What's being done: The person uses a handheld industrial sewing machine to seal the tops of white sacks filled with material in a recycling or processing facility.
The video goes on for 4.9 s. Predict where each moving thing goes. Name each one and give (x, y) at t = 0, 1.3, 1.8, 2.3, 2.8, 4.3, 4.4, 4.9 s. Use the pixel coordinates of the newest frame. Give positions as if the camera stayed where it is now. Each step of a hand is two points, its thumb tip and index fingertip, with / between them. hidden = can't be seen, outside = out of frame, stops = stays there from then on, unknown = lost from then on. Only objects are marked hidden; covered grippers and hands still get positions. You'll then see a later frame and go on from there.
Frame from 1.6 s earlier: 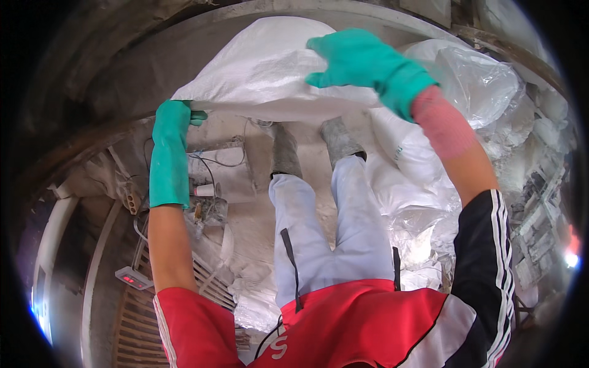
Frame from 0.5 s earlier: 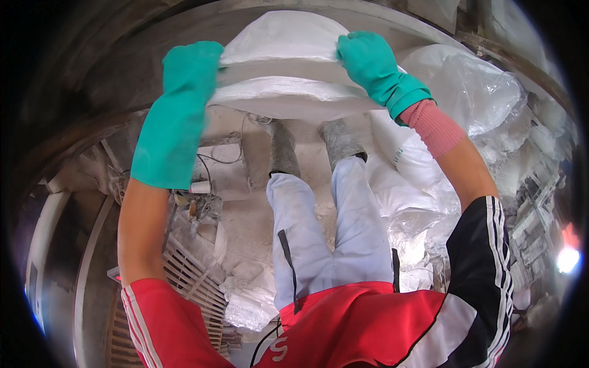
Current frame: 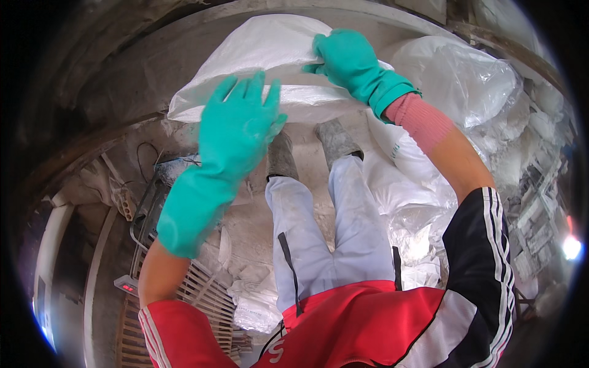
white woven sack: (274, 64) (272, 67) (275, 65) (283, 67) (284, 70) (280, 72) (277, 72) (287, 70)
left hand: (272, 109)/(272, 81) (273, 116)/(271, 114) (265, 104)/(282, 113) (262, 122)/(275, 120) (184, 96)/(171, 91) (196, 111)/(186, 106) (186, 102)/(183, 102) (180, 108)/(179, 112)
right hand: (315, 60)/(321, 49) (289, 104)/(287, 98) (288, 98)/(283, 98) (382, 64)/(384, 51) (366, 73)/(378, 65) (387, 69)/(389, 65) (386, 70)/(385, 67) (394, 76)/(392, 70)

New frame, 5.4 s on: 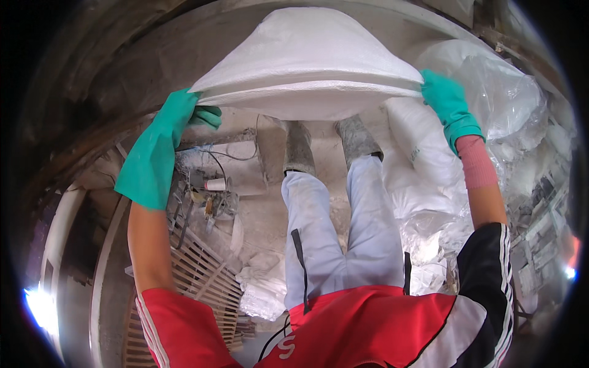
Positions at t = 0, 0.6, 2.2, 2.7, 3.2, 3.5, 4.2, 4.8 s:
white woven sack: (308, 66) (310, 66) (306, 64) (300, 66) (287, 70) stops
handheld sewing machine: (208, 201) (208, 201) (208, 201) (208, 201) (208, 201) (208, 201) (208, 191) (256, 203)
left hand: (202, 89)/(214, 95) (198, 89)/(212, 89) (241, 70)/(243, 68) (218, 72)/(218, 61) (268, 209)/(251, 203) (308, 237)/(299, 234) (321, 246)/(319, 242) (299, 254)/(297, 248)
right hand: (426, 83)/(419, 72) (423, 95)/(423, 74) (386, 75)/(380, 58) (398, 68)/(404, 68) (350, 104)/(340, 79) (217, 248)/(203, 234) (221, 202)/(221, 194) (282, 229)/(274, 215)

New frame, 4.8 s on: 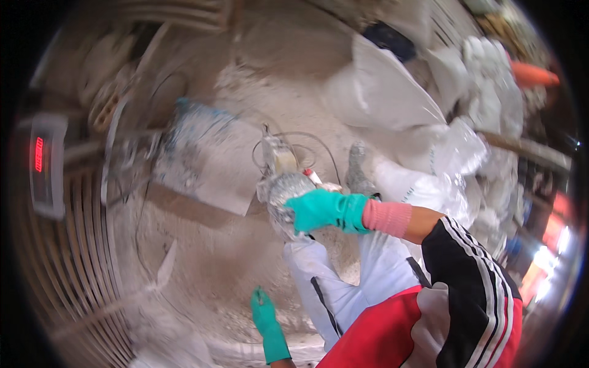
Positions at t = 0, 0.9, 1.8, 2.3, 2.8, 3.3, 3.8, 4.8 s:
white woven sack: (382, 92) (354, 82) (358, 89) (363, 89) (353, 102) (354, 104) (353, 104) (343, 100)
handheld sewing machine: (287, 184) (448, 164) (460, 153) (459, 148) (457, 146) (444, 140) (435, 131) (418, 109)
left hand: (264, 296)/(259, 291) (412, 127)/(414, 115) (407, 129)/(410, 132) (401, 125)/(409, 108) (355, 81)/(360, 79) (346, 72)/(352, 72) (346, 71)/(347, 71) (343, 75)/(346, 76)
right hand: (301, 227)/(292, 211) (453, 192)/(445, 185) (465, 180)/(460, 174) (467, 180)/(462, 175) (465, 178)/(463, 172) (451, 170)/(449, 165) (441, 161)/(442, 157) (429, 139)/(429, 128)

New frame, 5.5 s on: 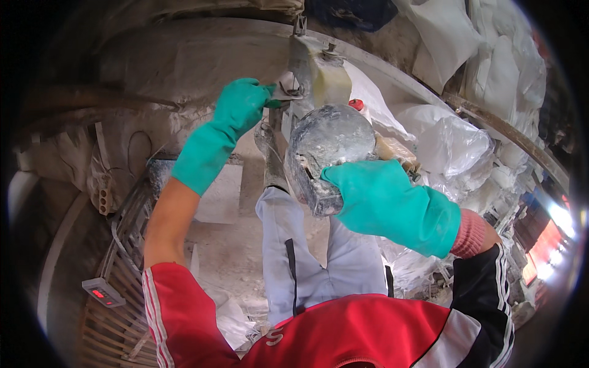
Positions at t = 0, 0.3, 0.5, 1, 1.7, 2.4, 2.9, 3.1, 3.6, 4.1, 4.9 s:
white woven sack: (364, 97) (355, 95) (355, 95) (355, 95) (355, 95) (355, 95) (355, 95) (355, 95) (328, 104) (314, 105) (286, 127)
handheld sewing machine: (327, 124) (312, 120) (298, 121) (266, 147) (220, 171) (209, 195) (206, 203) (196, 203) stops
left hand: (268, 96)/(271, 93) (233, 104)/(238, 93) (200, 154)/(202, 149) (254, 238)/(256, 236) (279, 248)/(284, 248) (309, 259)/(315, 256) (277, 261)/(284, 258) (264, 261)/(270, 259) (273, 92)/(270, 89) (268, 63)/(288, 65) (264, 166)/(265, 169)
right hand: (347, 197)/(334, 178) (326, 191)/(311, 171) (306, 188)/(304, 183) (272, 218)/(261, 211) (238, 227)/(229, 229) (212, 234)/(212, 231) (200, 245)/(200, 241) (190, 243)/(186, 237) (385, 131)/(385, 127) (387, 114)/(374, 107) (321, 168)/(316, 168)

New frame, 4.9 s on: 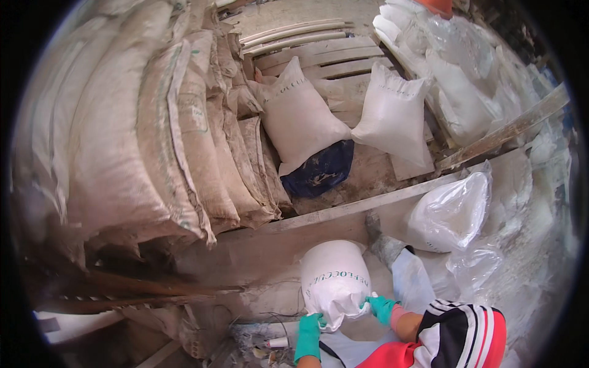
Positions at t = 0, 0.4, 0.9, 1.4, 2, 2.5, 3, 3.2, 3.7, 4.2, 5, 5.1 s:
white woven sack: (335, 281) (352, 267) (341, 232) (306, 123) stops
white sack with clear plastic liner: hidden hidden hidden hidden (442, 321) (442, 321) (442, 321) (444, 318) (440, 324) (446, 313) (412, 342) (408, 341)
left hand: (320, 314)/(322, 316) (307, 293)/(311, 292) (253, 217)/(259, 218) (329, 174)/(312, 173) (299, 262)/(303, 257) (273, 331)/(278, 327) (329, 344)/(325, 332) (391, 344)/(388, 327) (412, 332)/(409, 323) (429, 318)/(426, 311) (363, 346)/(367, 349) (362, 346)/(365, 349)
right hand: (366, 302)/(364, 303) (409, 253)/(396, 255) (421, 134)/(406, 141) (339, 123)/(345, 109) (420, 237)/(415, 231) (394, 355)/(391, 353) (458, 334)/(460, 334) (452, 320)/(465, 317) (463, 329)/(463, 327) (469, 303)/(467, 298) (438, 357)/(436, 354) (437, 354)/(435, 351)

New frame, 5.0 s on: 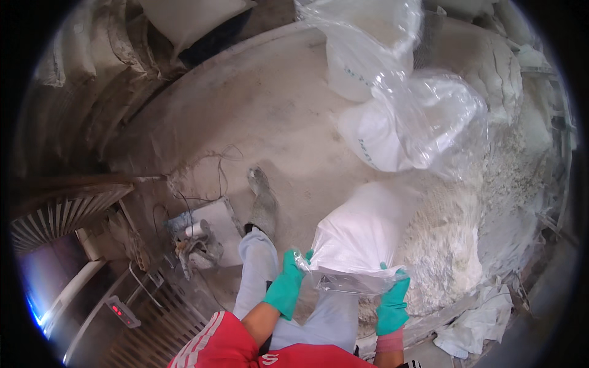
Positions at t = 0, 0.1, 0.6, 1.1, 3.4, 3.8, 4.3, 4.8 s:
white sack with clear plastic liner: (359, 241) (350, 237) (287, 203) (164, 126) (186, 129) stops
white sack with clear plastic liner: (410, 124) (410, 124) (410, 124) (410, 124) (414, 145) (415, 145) (418, 148) (407, 147)
left hand: (296, 246)/(300, 251) (292, 246)/(297, 250) (207, 201)/(216, 201) (113, 147)/(117, 143) (338, 161)/(343, 160) (292, 120)/(295, 124) (328, 172)/(318, 172) (323, 177)/(314, 178)
right hand: (403, 269)/(400, 264) (397, 263)/(394, 258) (379, 216)/(374, 212) (214, 90)/(221, 92) (485, 141)/(483, 141) (505, 119)/(497, 113) (464, 130)/(460, 130) (443, 131)/(440, 127)

